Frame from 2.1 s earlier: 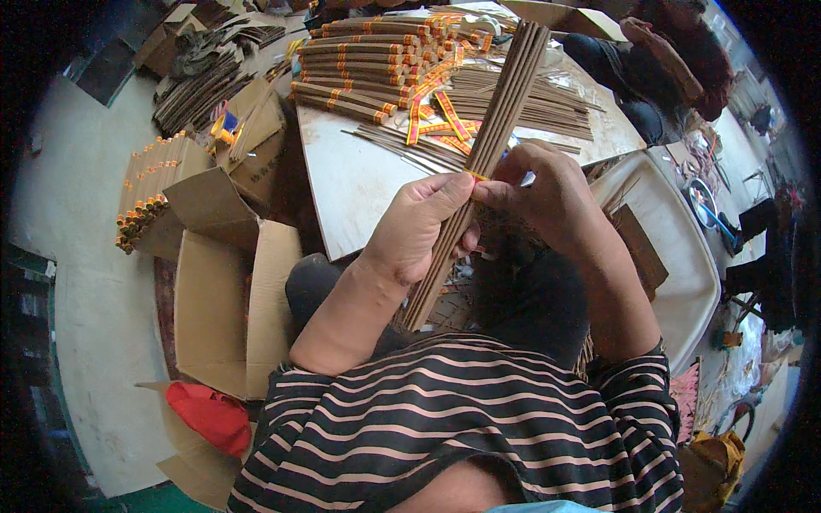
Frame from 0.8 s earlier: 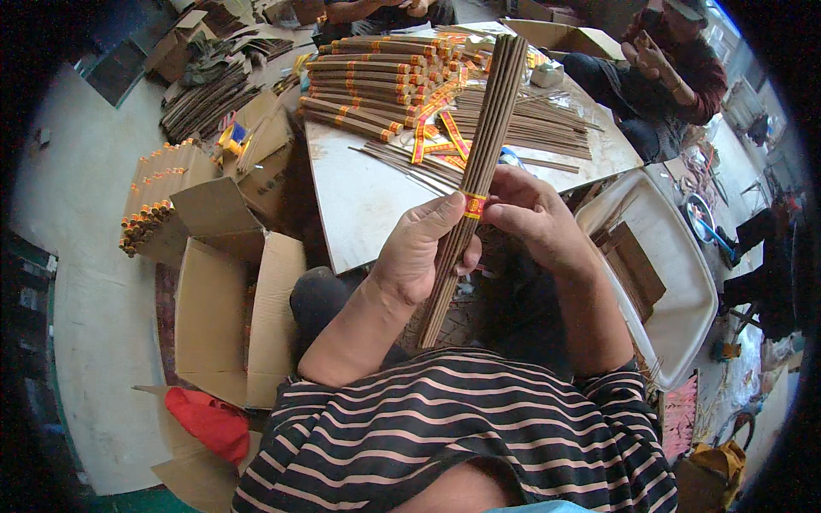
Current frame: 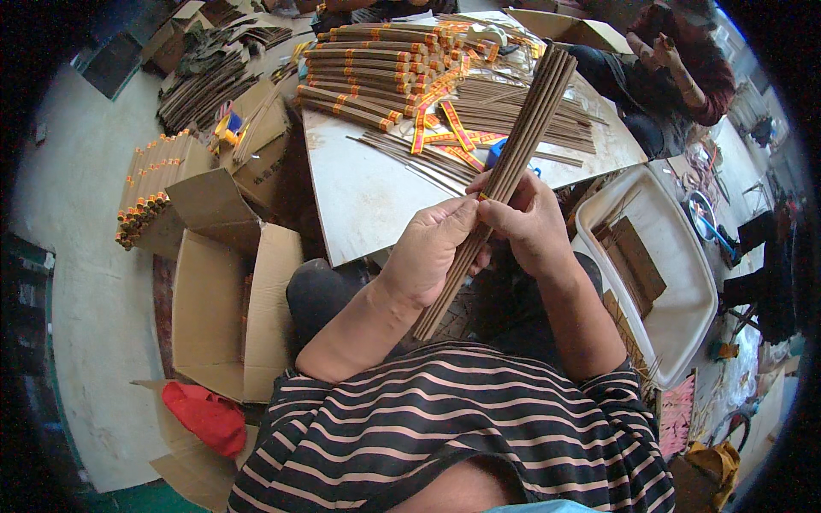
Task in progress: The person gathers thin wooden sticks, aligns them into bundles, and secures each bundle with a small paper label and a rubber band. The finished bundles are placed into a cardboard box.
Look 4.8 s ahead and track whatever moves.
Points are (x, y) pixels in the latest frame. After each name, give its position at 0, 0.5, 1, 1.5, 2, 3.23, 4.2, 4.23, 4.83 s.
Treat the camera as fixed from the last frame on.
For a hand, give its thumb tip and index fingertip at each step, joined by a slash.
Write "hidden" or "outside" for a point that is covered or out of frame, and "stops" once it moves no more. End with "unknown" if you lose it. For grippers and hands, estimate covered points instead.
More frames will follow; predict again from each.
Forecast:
bundle of thin brown sticks: (495, 195) (496, 195) (488, 193) (414, 141) (359, 147) (398, 223) (358, 156) (356, 154) (359, 148)
left hand: (468, 198)/(497, 209) (465, 191)/(501, 210) (453, 187)/(508, 212) (404, 160)/(435, 153) (373, 129)/(369, 127) (384, 101)/(383, 98) (372, 97)/(330, 55) (372, 97)/(331, 57) (380, 138)/(334, 76)
right hand: (481, 202)/(480, 186) (490, 211)/(483, 184) (501, 209)/(485, 189) (483, 171)/(468, 152) (435, 202)/(432, 184) (367, 244)/(385, 232) (344, 187)/(341, 167) (347, 188)/(344, 169) (357, 217)/(355, 163)

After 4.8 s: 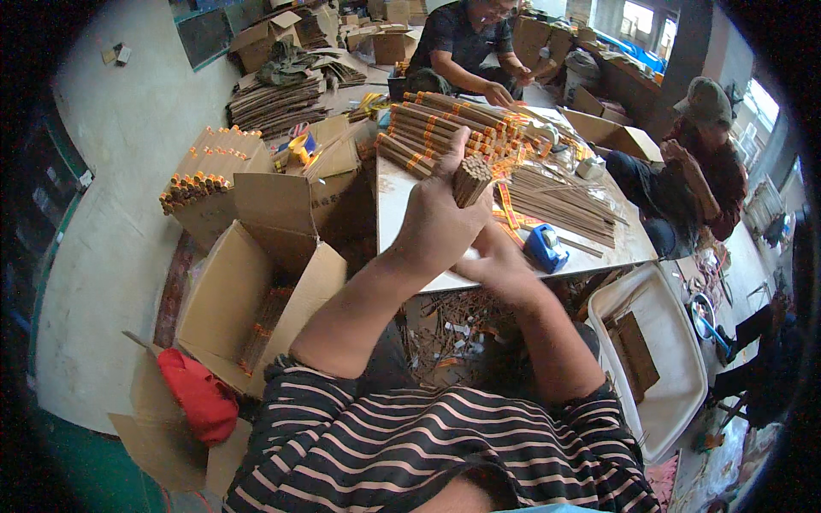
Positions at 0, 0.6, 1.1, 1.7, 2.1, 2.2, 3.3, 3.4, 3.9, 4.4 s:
bundle of thin brown sticks: (466, 195) (436, 363) (438, 366) (423, 323) (406, 304) stops
red and yellow paper label: (507, 205) (507, 205) (507, 205) (507, 205) (507, 205) (507, 205) (490, 201) (487, 200) (496, 198) (487, 196)
left hand: (484, 192)/(463, 139) (507, 314)/(509, 317) (471, 325)/(475, 349) (439, 293)/(449, 316) (418, 278)/(429, 300) stops
right hand: (451, 243)/(454, 206) (507, 285)/(506, 291) (479, 332)/(470, 320) (470, 225)/(472, 233) (509, 198)/(518, 199) (511, 206)/(521, 207) (499, 214)/(507, 210) (499, 214)/(505, 211) (510, 195)/(513, 194) (514, 245)/(523, 239)

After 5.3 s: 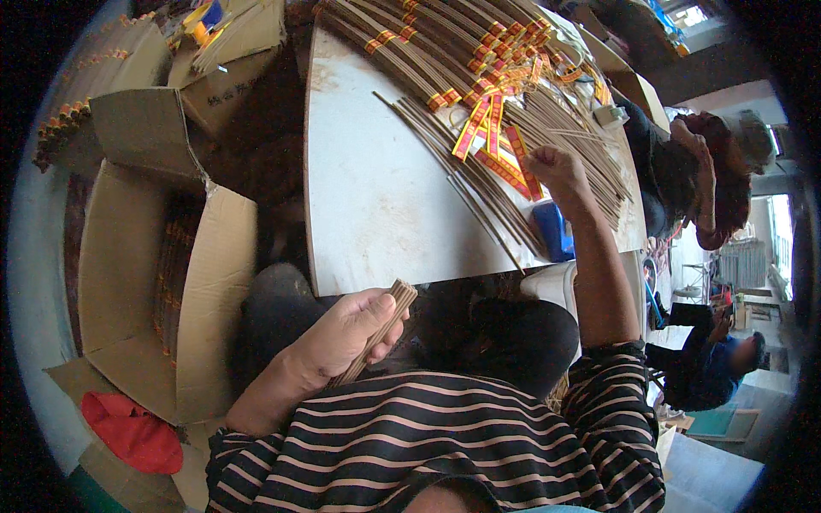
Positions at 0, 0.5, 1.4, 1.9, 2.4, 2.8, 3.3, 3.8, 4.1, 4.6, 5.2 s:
bundle of thin brown sticks: (373, 335) (384, 386) (436, 444) (444, 446) (451, 445) (451, 435) (472, 437) (480, 444) (481, 441) (476, 433) (472, 434)
red and yellow paper label: (523, 163) (491, 298) (485, 426) (495, 427) (497, 423) (498, 411) (514, 418) (524, 434) (527, 431) (526, 429) (525, 436)
left hand: (390, 295)/(405, 321) (417, 346)/(423, 365) (470, 419)/(479, 402) (479, 419)/(485, 414) (481, 414)/(479, 421) (485, 409)/(482, 408) (503, 416)/(503, 365) (522, 436)/(505, 364) (526, 433)/(487, 356) (515, 422)/(482, 358) (505, 422)/(497, 366)
right hand: (523, 160)/(524, 161) (508, 295)/(505, 287) (481, 418)/(484, 412) (486, 421)/(491, 416) (487, 418)/(496, 411) (490, 405)/(510, 388) (509, 415)/(498, 397) (514, 437)/(504, 415) (520, 438)/(511, 421) (522, 436)/(515, 416) (527, 429)/(520, 428)

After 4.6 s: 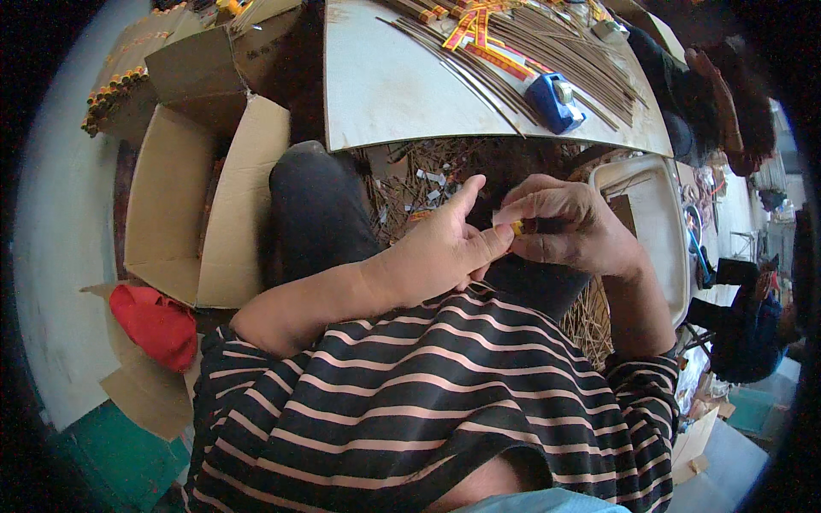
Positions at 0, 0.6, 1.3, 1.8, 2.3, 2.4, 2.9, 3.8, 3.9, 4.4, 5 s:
bundle of thin brown sticks: (472, 267) (467, 269) (453, 264) (442, 242) (436, 248) (437, 249) (438, 253) (460, 202) (477, 165) (504, 120) (501, 125)
red and yellow paper label: (516, 230) (516, 241) (512, 244) (490, 205) (482, 197) (484, 199) (490, 208) (520, 145) (534, 100) (552, 54) (553, 62)
left hand: (507, 233)/(475, 187) (497, 237)/(491, 195) (501, 208)/(518, 243) (474, 191)/(475, 181) (471, 183)/(481, 204) (474, 184)/(484, 206) (476, 174)/(500, 216) (521, 131)/(514, 166) (536, 88)/(534, 120) (551, 44)/(553, 64) (554, 56)/(552, 72)
right hand: (517, 250)/(503, 220) (526, 250)/(507, 227) (547, 255)/(514, 235) (511, 227)/(517, 208) (492, 208)/(488, 218) (492, 212)/(490, 218) (491, 223)/(494, 190) (567, 126)/(562, 116) (581, 110)/(582, 109) (561, 112)/(564, 120) (578, 130)/(576, 136)

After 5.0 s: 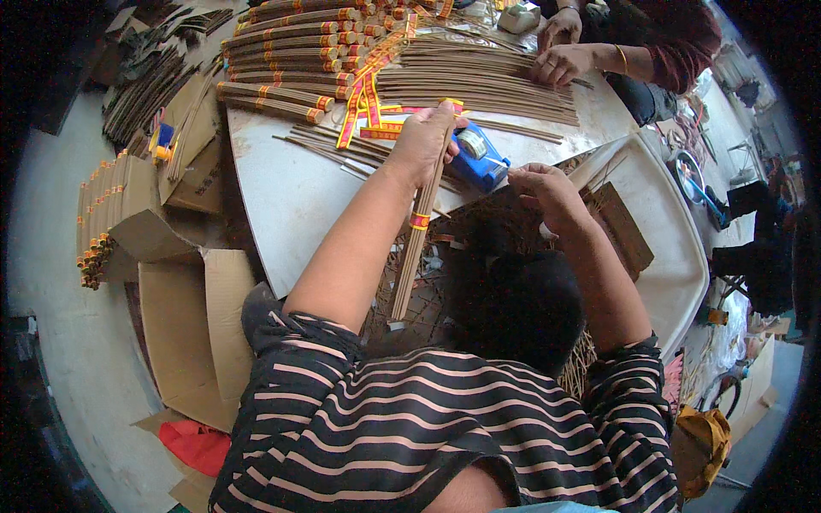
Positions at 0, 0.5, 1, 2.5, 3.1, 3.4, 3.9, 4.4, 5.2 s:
bundle of thin brown sticks: (422, 209) (422, 210) (361, 289) (343, 431) (363, 434) (361, 429) (359, 427) (369, 420) (238, 474)
red and yellow paper label: (452, 108) (452, 110) (426, 161) (397, 338) (394, 375) (401, 370) (397, 348) (402, 350) (91, 401)
left hand: (448, 101)/(457, 118) (447, 103)/(457, 119) (417, 148)/(433, 176) (365, 358)/(410, 362) (339, 388)/(420, 357) (345, 394)/(416, 363) (361, 353)/(406, 363) (362, 342)/(418, 342) (111, 458)/(143, 360)
right hand: (509, 172)/(511, 178) (502, 187)/(506, 197) (511, 211)/(512, 220) (401, 370)/(433, 311) (404, 385)/(382, 333) (408, 358)/(385, 328) (401, 366)/(376, 309) (401, 321)/(387, 313) (447, 262)/(415, 231)

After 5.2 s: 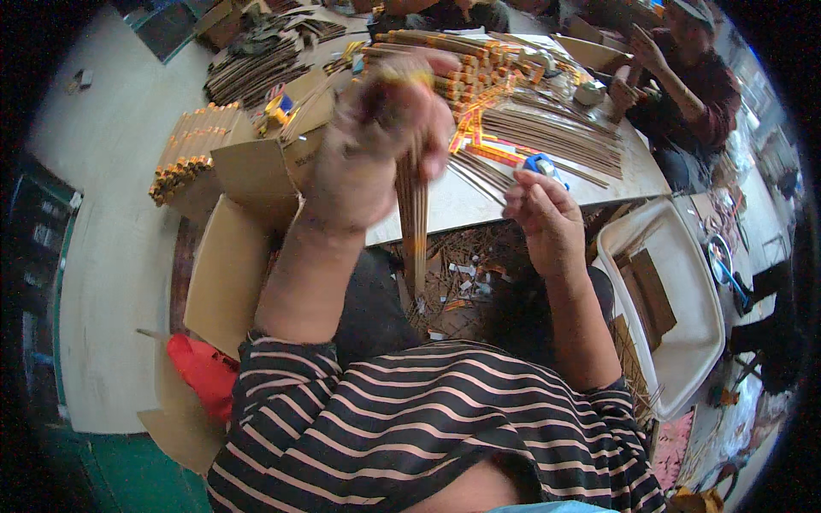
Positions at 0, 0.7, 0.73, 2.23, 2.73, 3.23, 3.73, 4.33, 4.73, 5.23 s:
bundle of thin brown sticks: (412, 199) (407, 143) (412, 153) (411, 219) (431, 216) (429, 229) (416, 292) (403, 272) (403, 281) (412, 313)
red and yellow paper label: (408, 77) hidden hidden (453, 322) (461, 316) hidden hidden hidden hidden hidden
red and yellow paper label: (494, 155) (494, 155) (494, 155) (494, 155) (494, 155) (494, 155) (494, 155) (483, 146) (443, 206) (438, 259)
left hand: (412, 87)/(448, 91) (303, 71)/(305, 72) (291, 81)/(298, 77) (391, 130)/(394, 130) (433, 151)/(427, 148) (450, 239)/(445, 218) (454, 277)/(450, 279) (431, 253)/(427, 260) (435, 259)/(434, 265) (452, 285)/(454, 276)
right hand: (532, 190)/(515, 174) (445, 226)/(440, 199) (445, 220)/(442, 185) (398, 249)/(416, 245) (413, 245)/(418, 230) (432, 234)/(449, 171) (437, 230)/(445, 241) (485, 150)/(488, 148) (453, 210)/(453, 216) (442, 267)/(451, 277)

